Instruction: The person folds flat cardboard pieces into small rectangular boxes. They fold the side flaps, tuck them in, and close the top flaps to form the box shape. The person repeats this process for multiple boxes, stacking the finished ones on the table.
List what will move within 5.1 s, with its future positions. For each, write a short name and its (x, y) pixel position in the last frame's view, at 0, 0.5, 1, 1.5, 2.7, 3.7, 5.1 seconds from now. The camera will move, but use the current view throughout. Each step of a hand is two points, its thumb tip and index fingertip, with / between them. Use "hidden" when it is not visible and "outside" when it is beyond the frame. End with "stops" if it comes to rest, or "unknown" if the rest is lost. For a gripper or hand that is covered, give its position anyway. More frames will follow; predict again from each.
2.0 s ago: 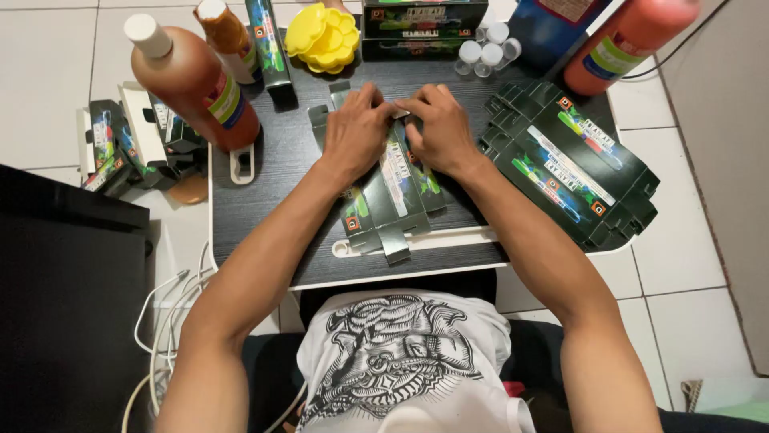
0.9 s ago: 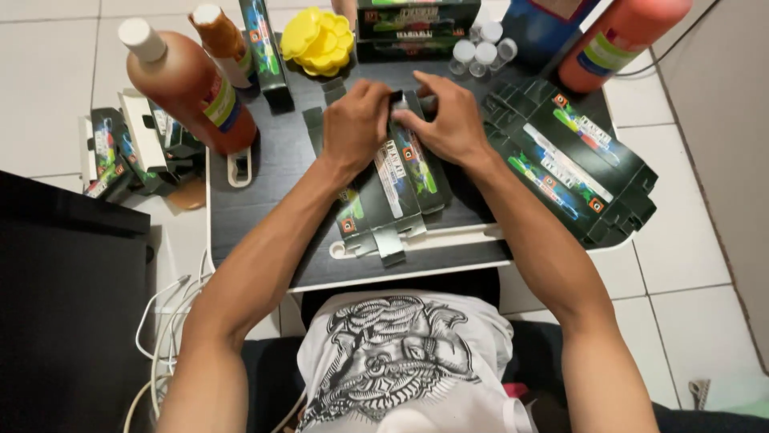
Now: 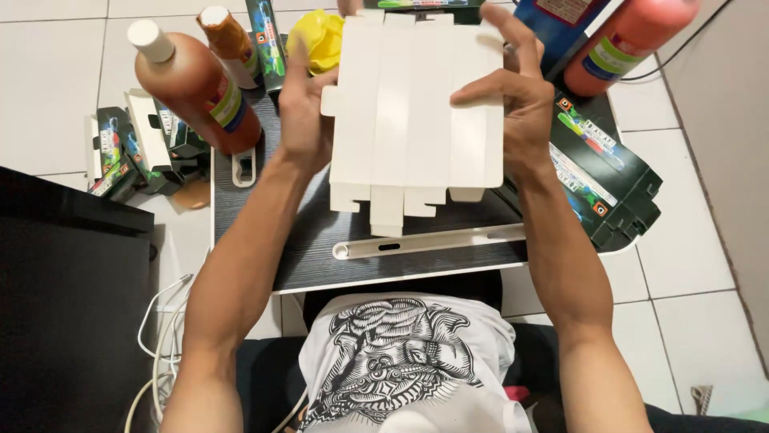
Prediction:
dark green printed cardboard box: (416, 114) (408, 134) (410, 138) (409, 137) (415, 110) (446, 141) (421, 140)
left hand: (295, 42)/(388, 63) (371, 116)/(382, 59) (381, 87)/(385, 47) (392, 97)/(383, 76) (407, 127)/(427, 113) (420, 129)/(412, 175) (416, 116)/(384, 46)
right hand: (438, 107)/(453, 96) (444, 101)/(453, 55) (425, 107)/(476, 41) (429, 100)/(430, 92) (450, 36)/(399, 75) (493, 34)/(467, 93) (432, 81)/(434, 56)

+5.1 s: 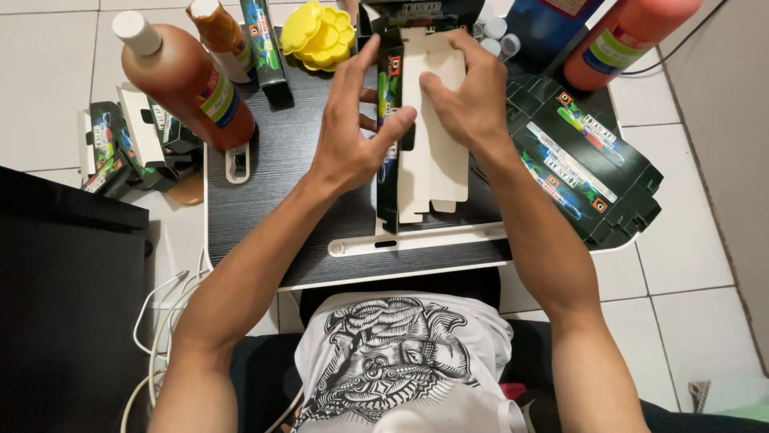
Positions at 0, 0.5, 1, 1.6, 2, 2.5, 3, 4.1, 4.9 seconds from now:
dark green printed cardboard box: (415, 135) (411, 138) (408, 146) (413, 151) (414, 159) (393, 171) (389, 175) (410, 185) (385, 119)
left hand: (409, 110)/(375, 37) (379, 85)/(373, 41) (374, 81)/(381, 55) (381, 81)/(381, 71) (384, 77)/(383, 78) (380, 74)/(386, 80) (381, 77)/(387, 95) (395, 92)/(371, 108) (404, 137)/(398, 46)
right hand: (426, 74)/(428, 47) (417, 57)/(415, 55) (409, 65)/(404, 64) (411, 60)/(412, 61) (414, 58)/(428, 54) (414, 74)/(412, 73) (402, 96)/(405, 84) (387, 102)/(394, 111) (432, 59)/(442, 81)

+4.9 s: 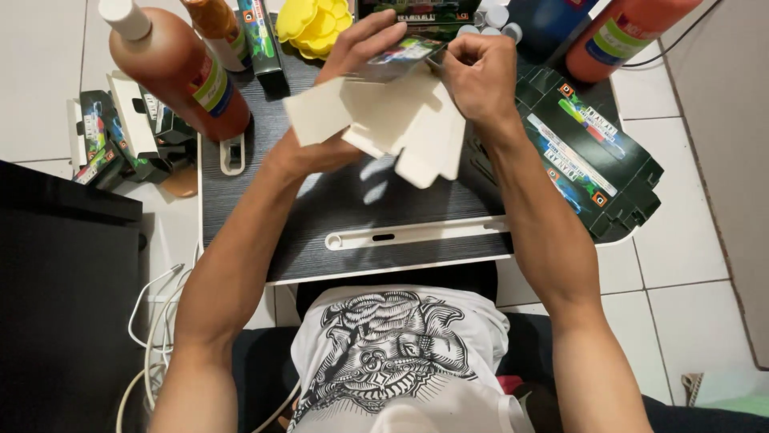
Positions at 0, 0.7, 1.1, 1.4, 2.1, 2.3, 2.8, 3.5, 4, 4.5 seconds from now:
dark green printed cardboard box: (384, 108) (352, 84) (340, 80) (389, 96) (399, 117) (398, 117) (402, 114) (410, 110) (409, 121) (424, 131)
left hand: (404, 127)/(399, 31) (384, 86)/(361, 20) (280, 56)/(328, 19) (352, 71)/(393, 86) (398, 124)/(367, 39) (392, 112)/(360, 35) (385, 107)/(374, 48) (383, 101)/(382, 46) (375, 90)/(375, 44) (385, 84)/(388, 55)
right hand: (433, 47)/(443, 70) (421, 84)/(409, 94) (378, 90)/(386, 26) (387, 74)/(396, 24) (409, 66)/(407, 56) (409, 74)/(402, 59) (411, 73)/(401, 61) (412, 69)/(406, 63) (419, 63)/(410, 60) (400, 79)/(411, 68)

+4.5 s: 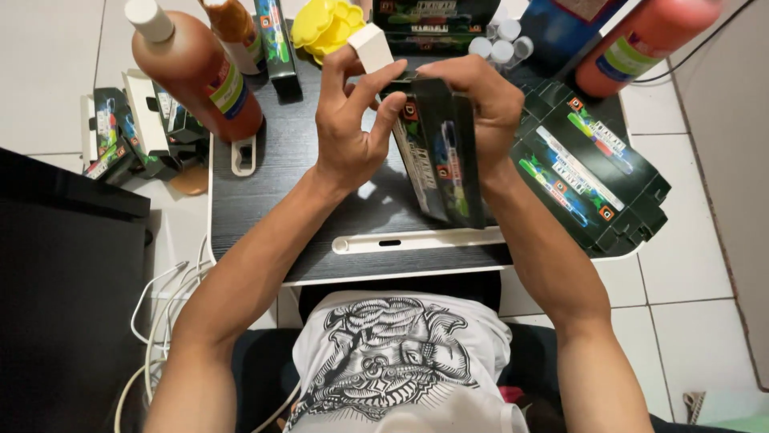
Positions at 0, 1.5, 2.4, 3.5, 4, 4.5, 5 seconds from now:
dark green printed cardboard box: (435, 142) (375, 151) (380, 152) (399, 94) (399, 72) (391, 91) (385, 85)
left hand: (398, 95)/(402, 67) (387, 71)/(392, 86) (392, 83)/(387, 97) (302, 26)/(350, 56) (338, 72)/(339, 51) (325, 95)/(325, 89) (321, 95)/(316, 66)
right hand: (414, 91)/(424, 80) (418, 74)/(424, 71) (406, 91)/(409, 97) (459, 66)/(456, 64) (465, 69)/(472, 82) (455, 93)/(460, 104) (448, 67)/(454, 51)

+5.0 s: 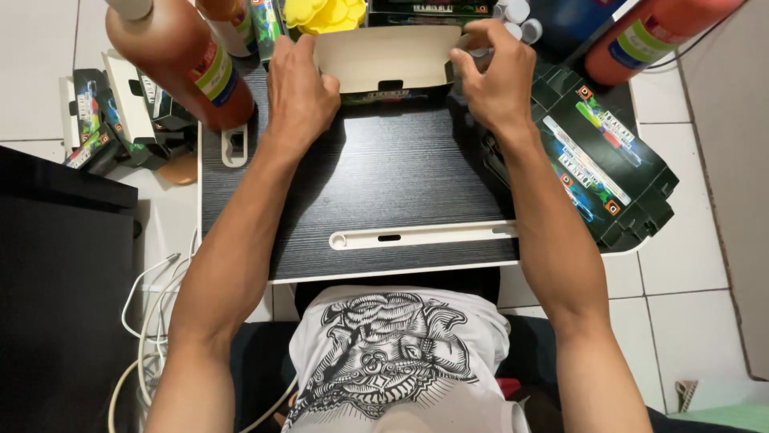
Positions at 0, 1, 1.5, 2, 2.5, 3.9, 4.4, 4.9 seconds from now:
dark green printed cardboard box: (387, 70) (396, 73) (392, 80) (392, 83) (391, 87) (400, 87) stops
left hand: (318, 79)/(313, 47) (344, 54)/(317, 72) (332, 70)/(339, 51) (352, 49)/(321, 87) (359, 68)/(349, 53) (351, 89)/(346, 67) (362, 93)/(348, 68) (371, 104)/(371, 62)
right hand: (454, 51)/(462, 33) (456, 53)/(471, 64) (451, 64)/(453, 50) (432, 60)/(450, 57) (427, 69)/(452, 64) (455, 95)/(447, 69) (453, 99)/(454, 70) (446, 91)/(450, 72)

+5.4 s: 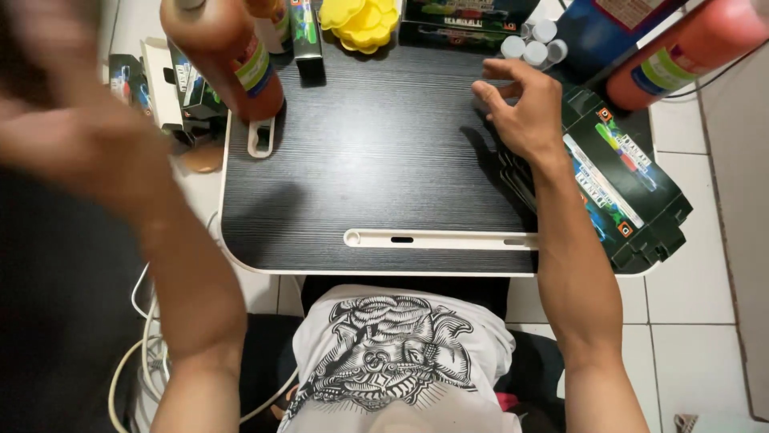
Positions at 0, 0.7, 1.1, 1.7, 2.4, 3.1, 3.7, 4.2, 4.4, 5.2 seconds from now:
dark green printed cardboard box: (24, 48) (177, 85) stops
flat dark green cardboard box blank: (603, 178) (603, 178) (603, 178) (609, 177) (617, 169) (721, 100) (412, 144) (388, 144) (387, 145) (393, 141)
left hand: (42, 22)/(21, 17) (91, 64)/(93, 55) (399, 92)/(390, 106) (442, 140)/(438, 136) (442, 144)/(438, 140) (463, 132)/(457, 112) (405, 103)/(389, 60) (442, 172)/(426, 159) (436, 172)/(437, 128) (446, 155)/(436, 102)
right hand: (475, 87)/(482, 64) (455, 106)/(463, 89) (519, 166)/(551, 126) (543, 198)/(568, 175) (579, 180)/(589, 181) outside (462, 120)/(474, 108) (458, 112)/(469, 94) (440, 126)/(438, 111) (444, 117)/(442, 103)

